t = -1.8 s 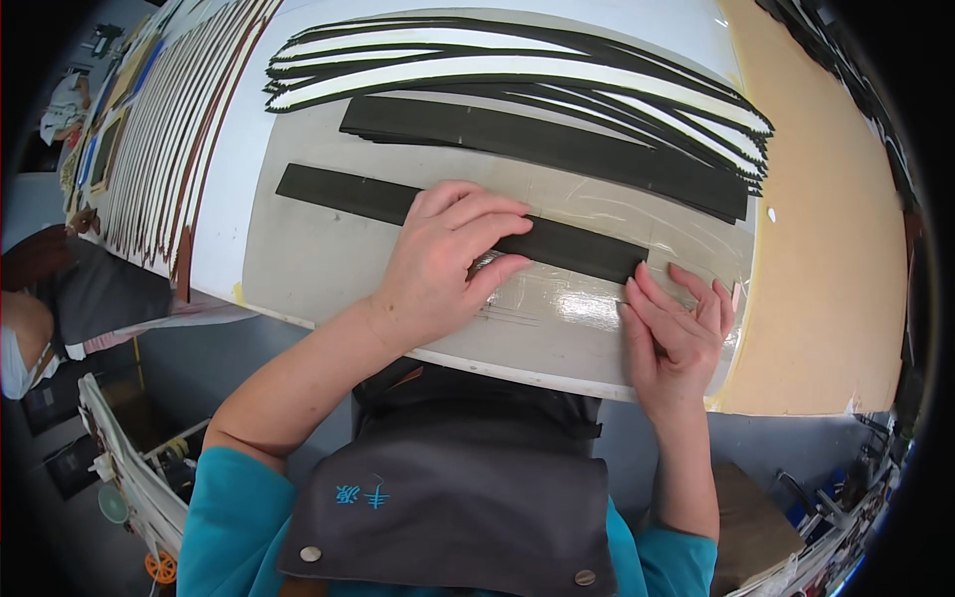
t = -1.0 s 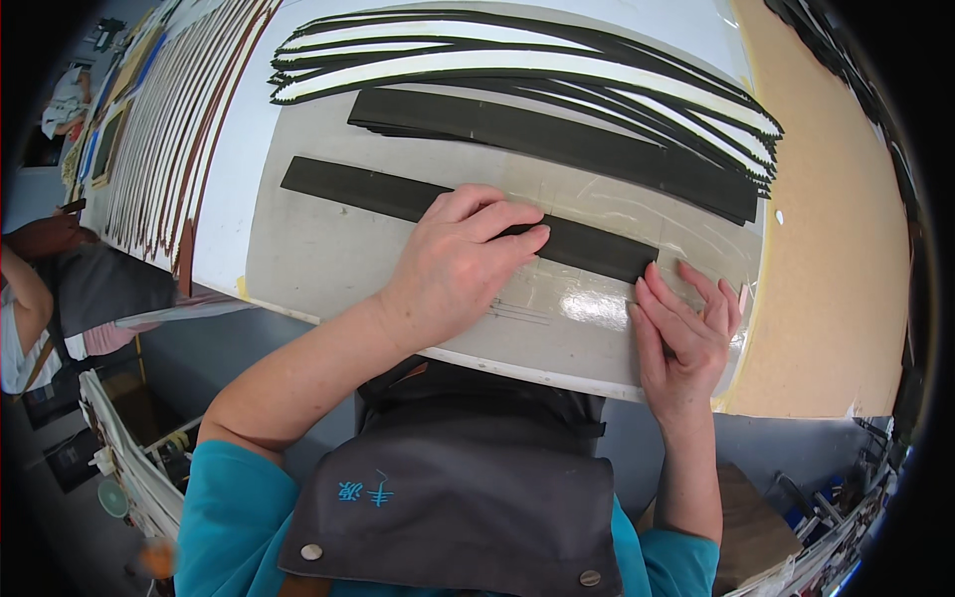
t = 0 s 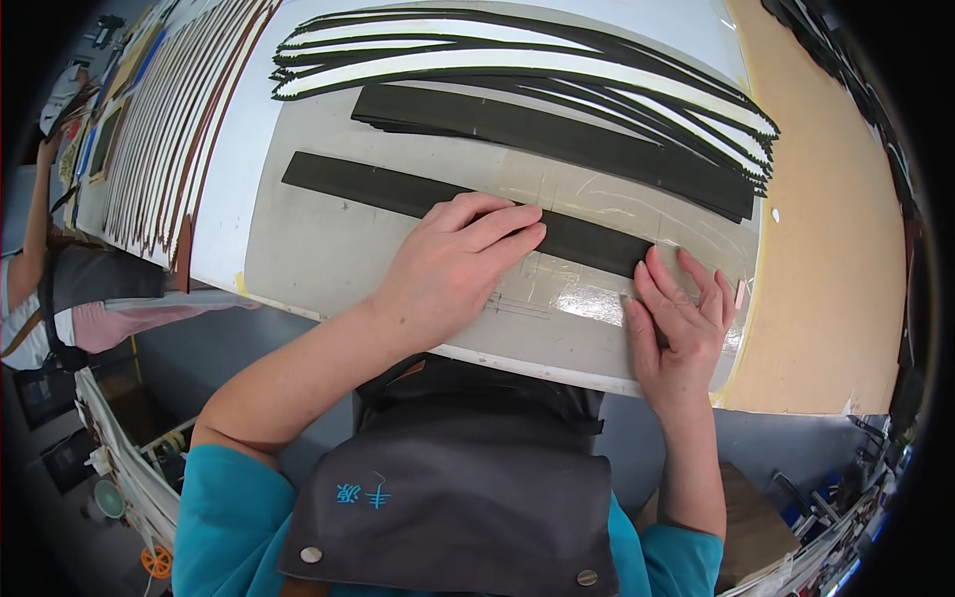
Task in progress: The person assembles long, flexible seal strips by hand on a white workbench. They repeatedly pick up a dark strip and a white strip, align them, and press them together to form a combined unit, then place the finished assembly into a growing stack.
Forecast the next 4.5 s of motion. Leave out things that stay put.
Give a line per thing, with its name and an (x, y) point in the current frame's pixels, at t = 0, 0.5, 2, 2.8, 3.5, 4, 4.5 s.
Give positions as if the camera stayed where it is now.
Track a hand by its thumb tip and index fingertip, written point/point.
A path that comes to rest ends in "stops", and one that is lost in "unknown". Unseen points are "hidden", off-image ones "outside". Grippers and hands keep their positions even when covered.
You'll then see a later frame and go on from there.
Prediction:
dark strip with white core and both ends folded: (470, 212) (487, 209) (470, 193) (454, 189) (464, 193) (466, 193) (471, 201)
small orange marking chalk: hidden (704, 316) (584, 209) (572, 255) (587, 215) (585, 211) (645, 252)
left hand: (503, 258)/(537, 231) (512, 255)/(536, 227) (528, 268)/(555, 236) (525, 259)/(551, 234) (525, 261)/(553, 237) (525, 262)/(556, 237) (532, 250)/(546, 217)
right hand: (632, 303)/(639, 270) (728, 313)/(740, 305) (588, 198)/(596, 202) (573, 240)/(581, 242) (590, 198)/(598, 205) (588, 194)/(594, 199) (730, 302)/(734, 304)

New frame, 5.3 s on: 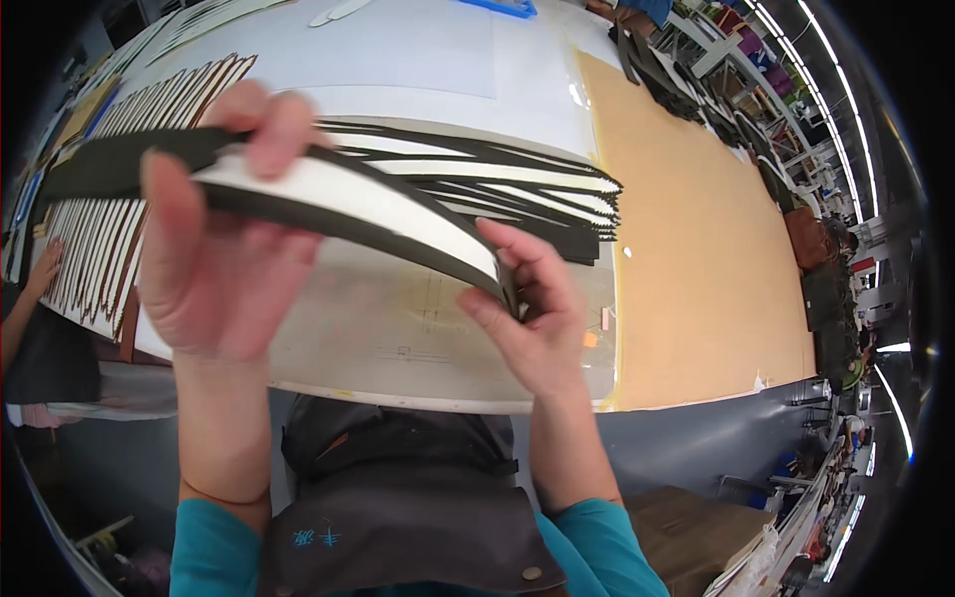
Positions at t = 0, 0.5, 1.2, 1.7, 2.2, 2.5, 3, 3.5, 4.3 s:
dark strip with white core and both ends folded: (331, 194) (380, 315) (382, 323) (391, 296) (384, 297) (423, 228) (444, 226) stops
dark strip with white core and pointed tips: (433, 167) (433, 167) (433, 167) (433, 167) (433, 167) (433, 167) (433, 167) (409, 177) (380, 350)
left hand: (179, 189)/(281, 98) (368, 366)/(387, 356) (282, 338)/(276, 302) (268, 308)/(273, 282) (277, 313)/(274, 262) (302, 262)/(307, 210) (337, 216)/(341, 186) (382, 182)/(373, 166) (303, 305)/(311, 302)
right hand: (455, 303)/(476, 228) (514, 345)/(529, 294) (518, 325)/(526, 297) (534, 337)/(536, 304) (539, 334)/(542, 306) (585, 263)/(587, 245) (588, 239)/(591, 220) (567, 272)/(566, 255) (588, 337)/(596, 323)

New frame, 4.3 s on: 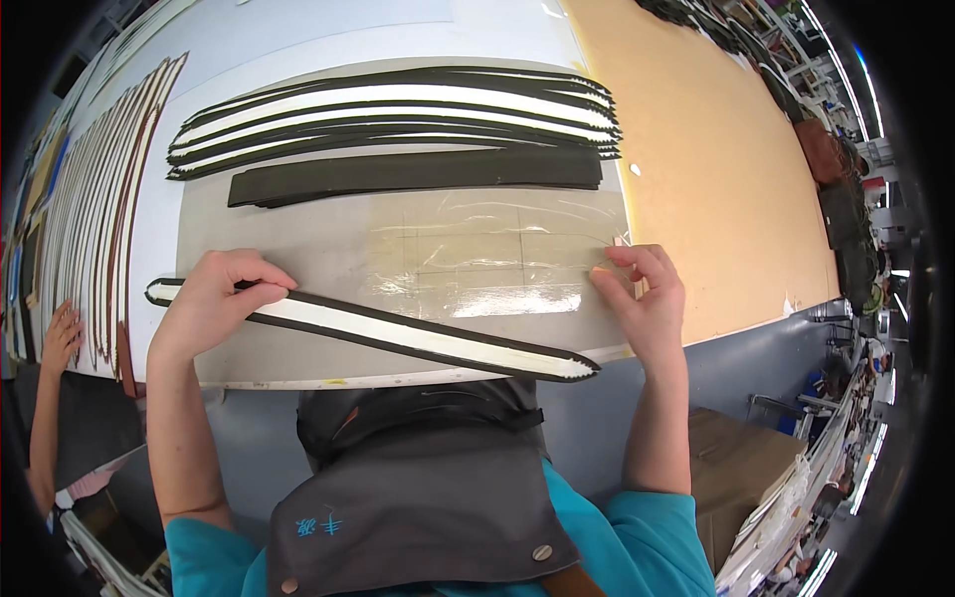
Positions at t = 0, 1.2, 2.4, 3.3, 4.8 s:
dark strip with white core and pointed tips: (366, 327) (410, 253) (387, 258) (384, 249) (364, 244)
left hand: (279, 292)/(287, 286) (281, 240)/(284, 240) (479, 272)/(508, 255) (483, 268)/(514, 255) (450, 270)/(463, 238)
right hand: (604, 273)/(612, 257) (582, 291)/(602, 251) (583, 285)/(602, 246) (601, 268)/(619, 239) (539, 279)/(517, 242)

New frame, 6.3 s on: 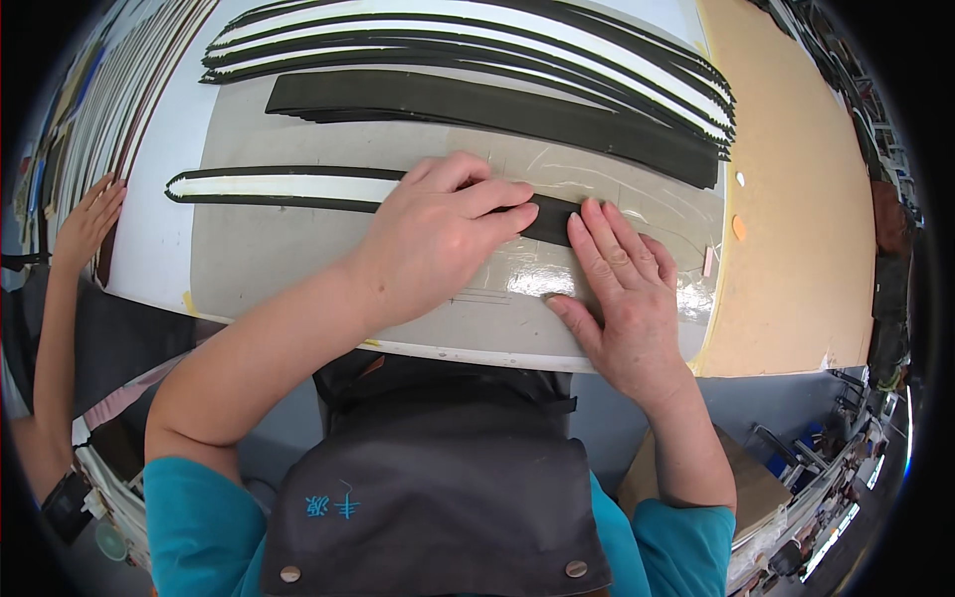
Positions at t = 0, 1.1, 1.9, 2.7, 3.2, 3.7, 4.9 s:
dark strip with white core and pointed tips: (418, 191) (393, 197) (416, 204) (392, 198) (401, 201) (393, 195) (381, 186)
small orange marking chalk: (739, 227) (739, 227) (739, 227) (739, 227) (739, 227) (736, 221) (532, 187)
left hand: (496, 232)/(525, 212) (494, 236)/(522, 214) (474, 237)/(496, 216) (475, 238)/(489, 211) (461, 236)/(479, 208) (465, 236)/(486, 209) (476, 238)/(501, 215)
right hand: (556, 302)/(574, 220) (603, 267)/(605, 238) (591, 284)/(602, 242) (602, 283)/(607, 245) (601, 284)/(605, 245) (736, 229)/(745, 230) (537, 170)/(548, 176)

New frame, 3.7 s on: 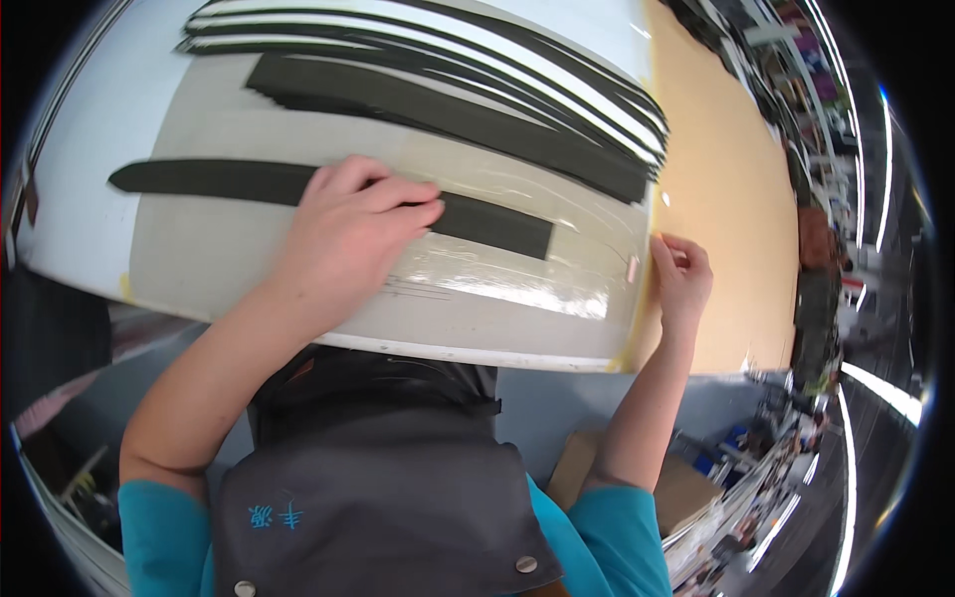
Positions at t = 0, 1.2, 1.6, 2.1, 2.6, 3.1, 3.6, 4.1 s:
dark strip with white core and pointed tips: (343, 188) (329, 181) (320, 179) (318, 179) (336, 189) (488, 121) (350, 208) (391, 211)
small orange marking chalk: (657, 236) (467, 191) (460, 232) (446, 236) (599, 238) (611, 235) stops
left hand: (407, 233)/(430, 208) (417, 236)/(442, 216) (414, 232)/(441, 212) (414, 233)/(439, 215) (441, 225)/(455, 192) (671, 297)/(666, 78) (147, 172)/(156, 135) (161, 176)/(161, 147)
right hand: (656, 243)/(665, 244) (480, 177)/(489, 183) (476, 216)/(484, 217) (464, 220)/(470, 225) (607, 231)/(608, 232) (472, 316)/(520, 193) (467, 267)/(477, 207) (538, 300)/(567, 256)

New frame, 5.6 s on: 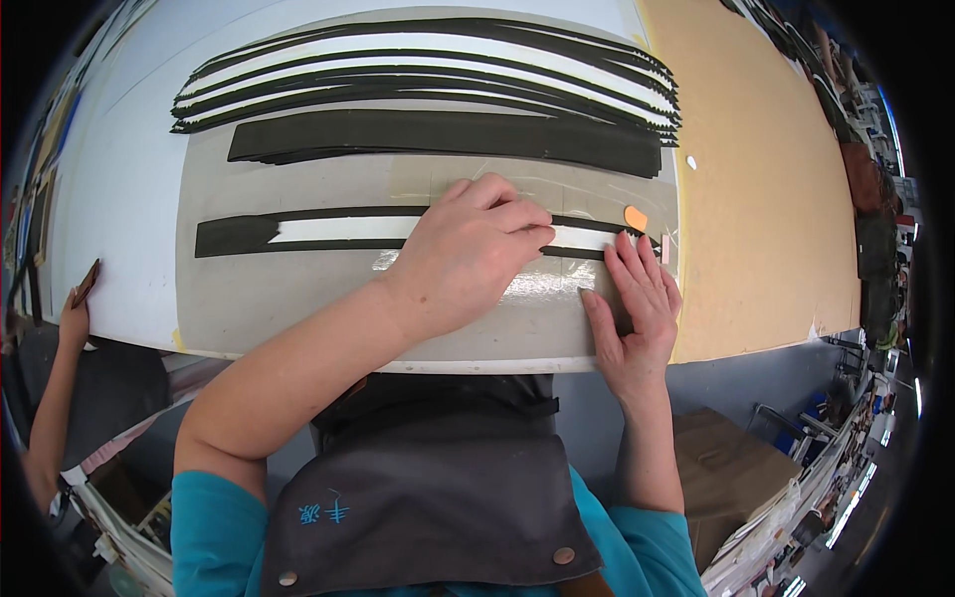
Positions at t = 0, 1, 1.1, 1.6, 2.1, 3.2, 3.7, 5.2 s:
dark strip with white core and pointed tips: (425, 228) (428, 216) (432, 215) (423, 218) (405, 220) (383, 226) (373, 226) (369, 205)
left hand: (526, 253)/(544, 236) (521, 255)/(553, 236) (523, 253)/(553, 235) (529, 253)/(555, 239) (534, 251)/(552, 214) (518, 265)/(543, 210) (458, 247)/(476, 220) (454, 260)/(463, 216)
right hand: (590, 294)/(608, 249) (630, 270)/(648, 226) (631, 267)/(647, 227) (584, 240)/(584, 240) (566, 267)/(558, 228) (545, 279)/(548, 233) (550, 270)/(548, 230) (558, 263)/(555, 213)

